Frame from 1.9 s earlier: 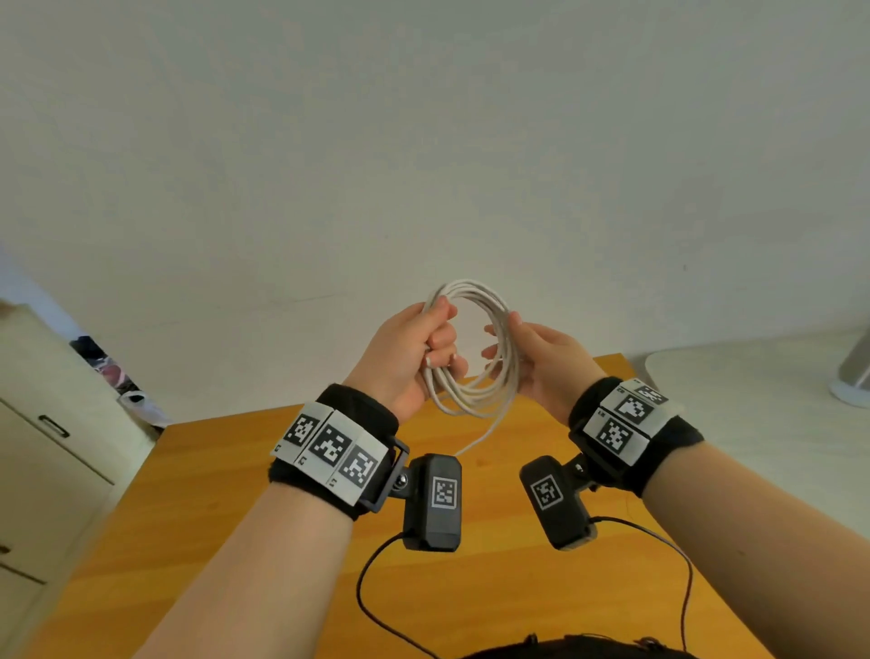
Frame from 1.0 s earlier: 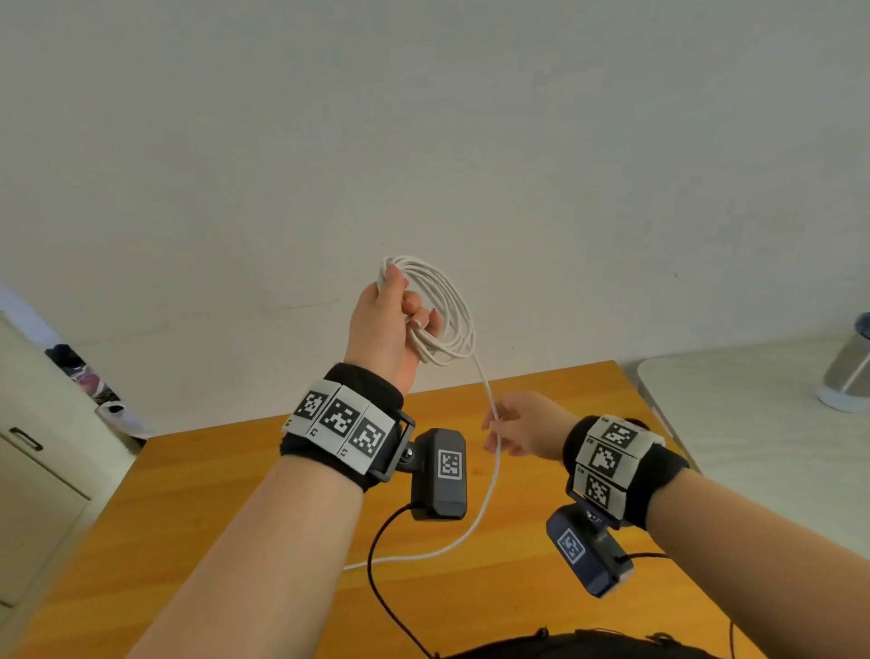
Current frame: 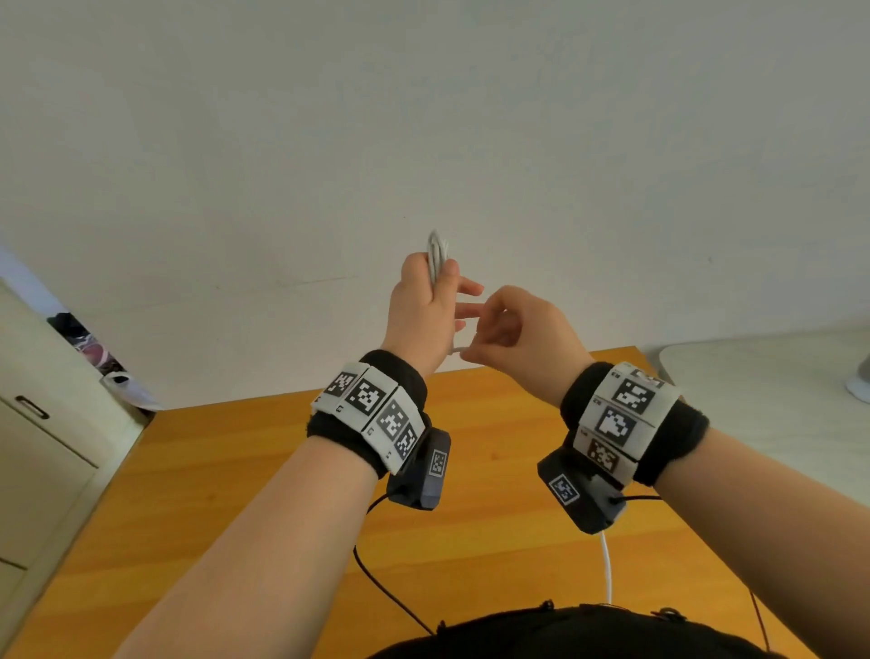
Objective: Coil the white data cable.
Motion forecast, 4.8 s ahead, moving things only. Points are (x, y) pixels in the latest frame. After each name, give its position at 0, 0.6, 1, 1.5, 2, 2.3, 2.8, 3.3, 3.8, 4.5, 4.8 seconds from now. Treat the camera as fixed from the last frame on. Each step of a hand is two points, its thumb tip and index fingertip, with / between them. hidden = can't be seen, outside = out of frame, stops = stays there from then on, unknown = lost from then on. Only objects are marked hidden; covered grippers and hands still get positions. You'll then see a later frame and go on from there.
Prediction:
white data cable: (438, 265) (454, 287) (436, 289) (476, 351) (485, 380) (492, 381) (522, 398) (535, 354) (475, 314) (450, 308) (482, 331)
left hand: (449, 256)/(454, 265) (468, 286)/(464, 293) (446, 285)/(448, 294) (480, 308)/(484, 327) (499, 346)/(489, 357) (493, 335)/(500, 350) (525, 363)/(515, 375) (507, 303)/(514, 328) (435, 277)/(449, 299) (463, 310)/(468, 326) (490, 324)/(493, 339)
right hand: (464, 348)/(477, 327) (483, 347)/(504, 332) (504, 299)/(495, 322) (502, 287)/(498, 310) (495, 301)/(509, 312) (497, 298)/(484, 328) (513, 303)/(535, 351) (553, 274)/(534, 317) (535, 375)/(515, 360) (494, 399)/(488, 392) (493, 388)/(507, 374)

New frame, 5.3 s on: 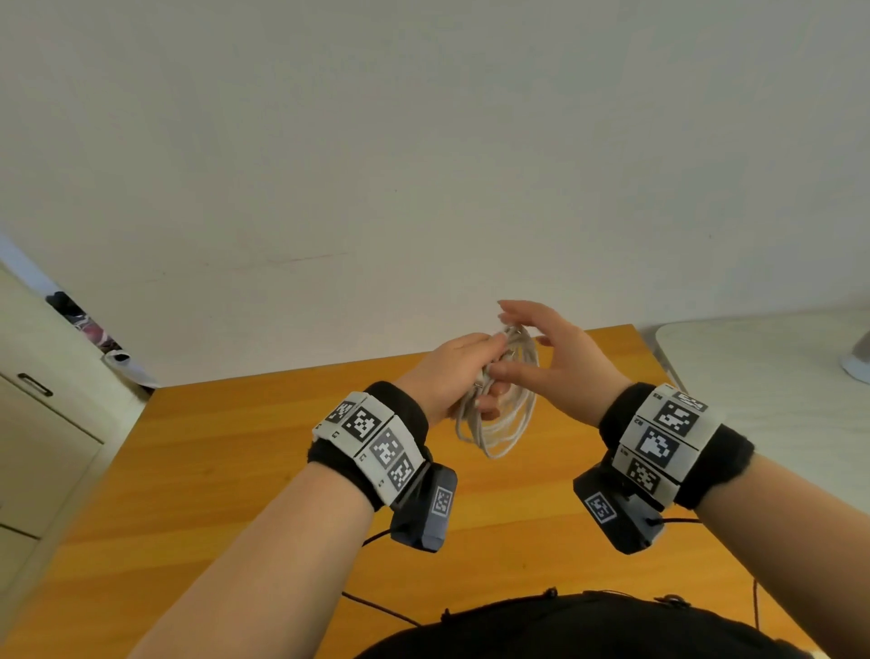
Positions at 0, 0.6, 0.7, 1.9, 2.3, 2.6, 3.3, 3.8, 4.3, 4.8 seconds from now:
white data cable: (500, 394) (505, 405) (498, 405) (462, 480) (462, 501) (469, 503) (473, 521) (467, 516) (472, 445) (496, 449)
left hand: (505, 331)/(503, 365) (480, 339)/(497, 358) (476, 342)/(492, 355) (457, 453)/(455, 437) (447, 452)/(451, 448) (450, 452)/(458, 452) (465, 479)/(459, 466) (461, 482)/(455, 489) (439, 433)/(449, 435) (469, 451)/(472, 458)
right hand: (485, 365)/(495, 304) (484, 348)/(490, 343) (485, 345)/(486, 341) (468, 433)/(463, 432) (458, 432)/(459, 441) (451, 436)/(466, 438) (455, 467)/(464, 462) (455, 469)/(453, 456) (492, 442)/(480, 453) (533, 394)/(527, 443)

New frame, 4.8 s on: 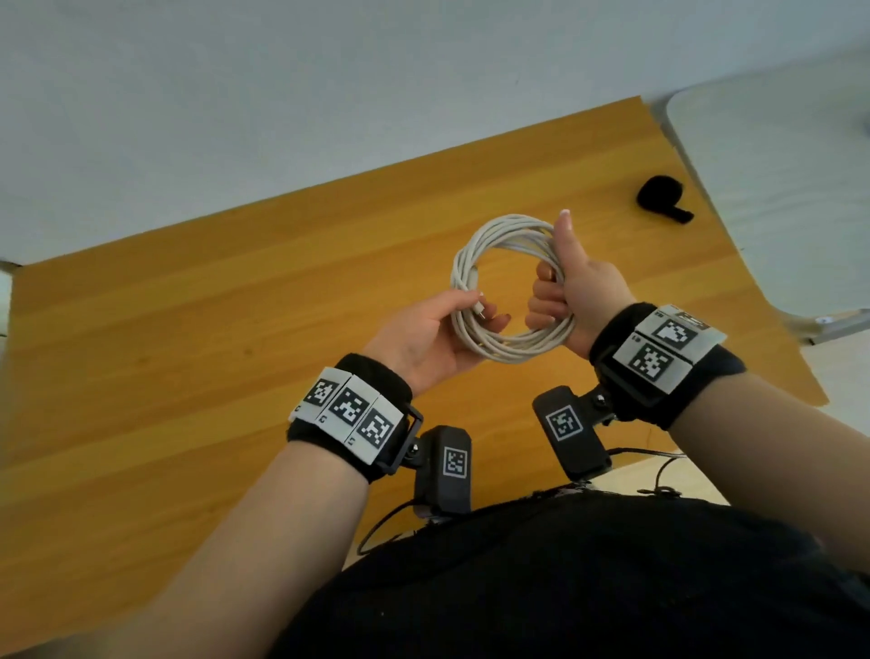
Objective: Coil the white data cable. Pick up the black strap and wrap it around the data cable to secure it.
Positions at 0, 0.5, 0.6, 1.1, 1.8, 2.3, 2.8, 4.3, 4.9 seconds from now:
white data cable: (513, 288) (535, 269) (543, 268) (588, 280) (640, 257) (631, 232) (581, 230) (418, 242) (473, 230)
black strap: (662, 197) (662, 197) (662, 197) (662, 197) (662, 197) (644, 206) (611, 207) (452, 217) (486, 237)
left hand: (476, 295)/(484, 304) (504, 297)/(509, 295) (518, 303)/(518, 296) (575, 280)/(537, 223) (651, 192)/(653, 237) (614, 187)/(620, 218) (590, 185)/(578, 217) (418, 220)/(419, 228) (467, 215)/(467, 217)
right hand: (560, 207)/(554, 275) (553, 197)/(545, 241) (556, 199)/(549, 242) (571, 224)/(582, 259) (640, 169)/(651, 186) (654, 201)/(653, 179) (608, 200)/(617, 177) (547, 212)/(548, 201) (492, 261)/(487, 234)

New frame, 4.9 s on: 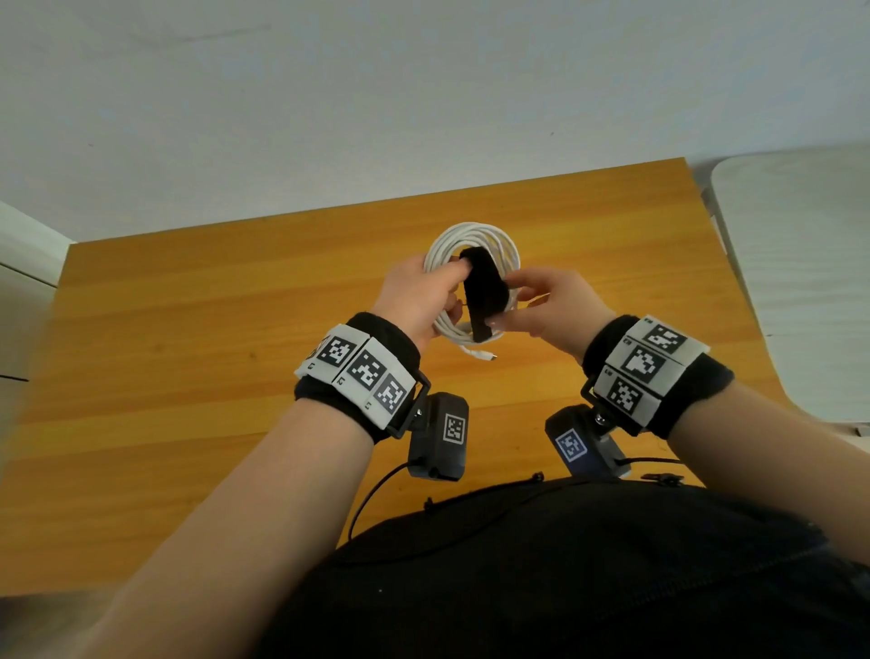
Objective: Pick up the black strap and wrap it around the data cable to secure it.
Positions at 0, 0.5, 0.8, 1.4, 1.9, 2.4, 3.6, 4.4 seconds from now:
white data cable: (470, 283) (430, 271) (439, 260) (392, 280) (446, 271) (443, 264) (525, 258) (546, 264)
black strap: (485, 289) (502, 255) (511, 237) (513, 254) (505, 265) (509, 251) (543, 320) (548, 301)
left hand: (467, 267)/(465, 270) (420, 257)/(424, 262) (423, 243)/(427, 253) (380, 261)/(386, 280) (431, 253)/(438, 253) (437, 238)/(435, 245) (508, 194)/(516, 246) (535, 224)/(528, 220)
right hand: (486, 315)/(488, 286) (580, 250)/(581, 251) (582, 237)/(584, 245) (646, 258)/(658, 251) (573, 228)/(589, 248) (541, 251)/(541, 268) (529, 251)/(510, 262) (531, 252)/(536, 241)

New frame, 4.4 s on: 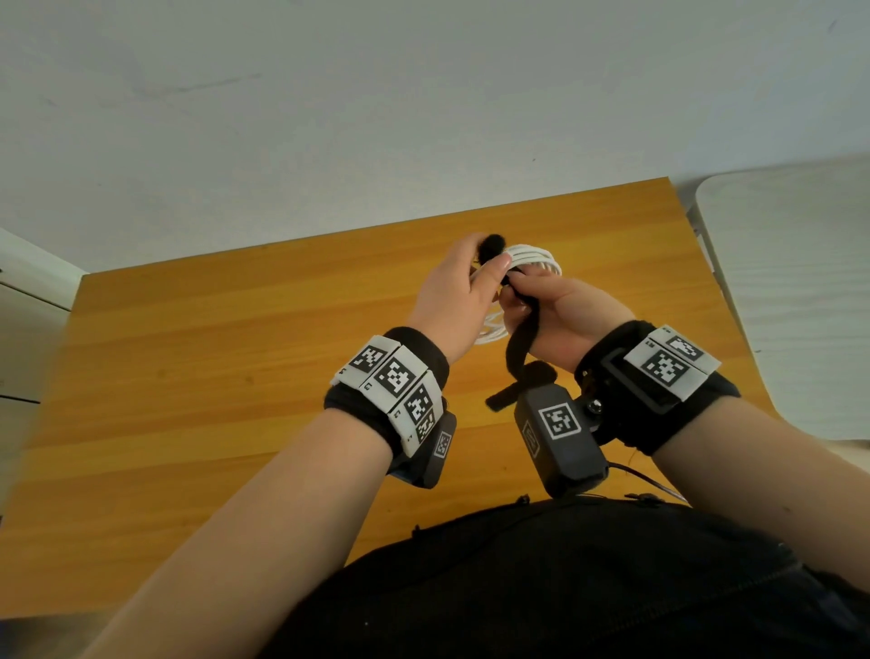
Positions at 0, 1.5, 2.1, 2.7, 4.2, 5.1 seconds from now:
white data cable: (519, 288) (486, 301) (499, 341) (498, 323) (499, 336) (489, 310)
black strap: (523, 323) (525, 296) (511, 276) (508, 274) (511, 276) (482, 279)
left hand: (506, 251)/(502, 246) (479, 253)/(479, 284) (502, 300)/(505, 298) (491, 274)/(497, 254) (512, 294)/(512, 285) (486, 258)/(469, 250)
right hand: (505, 277)/(509, 267) (489, 308)/(509, 286) (513, 246)/(503, 246) (509, 257)/(517, 221) (496, 250)/(500, 252) (490, 290)/(499, 270)

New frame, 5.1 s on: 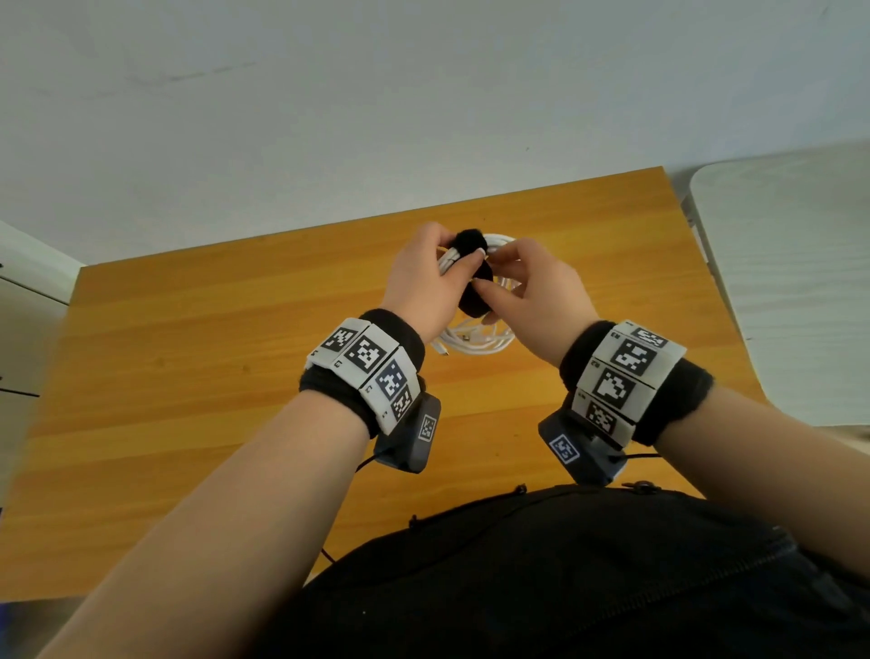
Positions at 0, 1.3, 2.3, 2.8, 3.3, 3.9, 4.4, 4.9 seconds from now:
white data cable: (478, 296) (490, 290) (476, 274) (485, 279) (506, 314) (507, 299) (490, 293) (489, 296)
black strap: (472, 265) (482, 274) (488, 253) (491, 254) (512, 259) (491, 242) (473, 265) (495, 259)
left hand: (475, 244)/(459, 237) (465, 240)/(447, 237) (458, 229)/(438, 229) (470, 235)/(456, 226) (513, 279)/(501, 272) (502, 250)/(493, 234) (484, 233)/(456, 274) (481, 242)/(455, 276)
right hand: (479, 276)/(489, 256) (501, 323)/(501, 311) (513, 300)/(518, 303) (496, 266)/(486, 255) (501, 233)/(500, 235) (534, 216)/(537, 210) (471, 283)/(490, 268) (502, 262)/(517, 254)

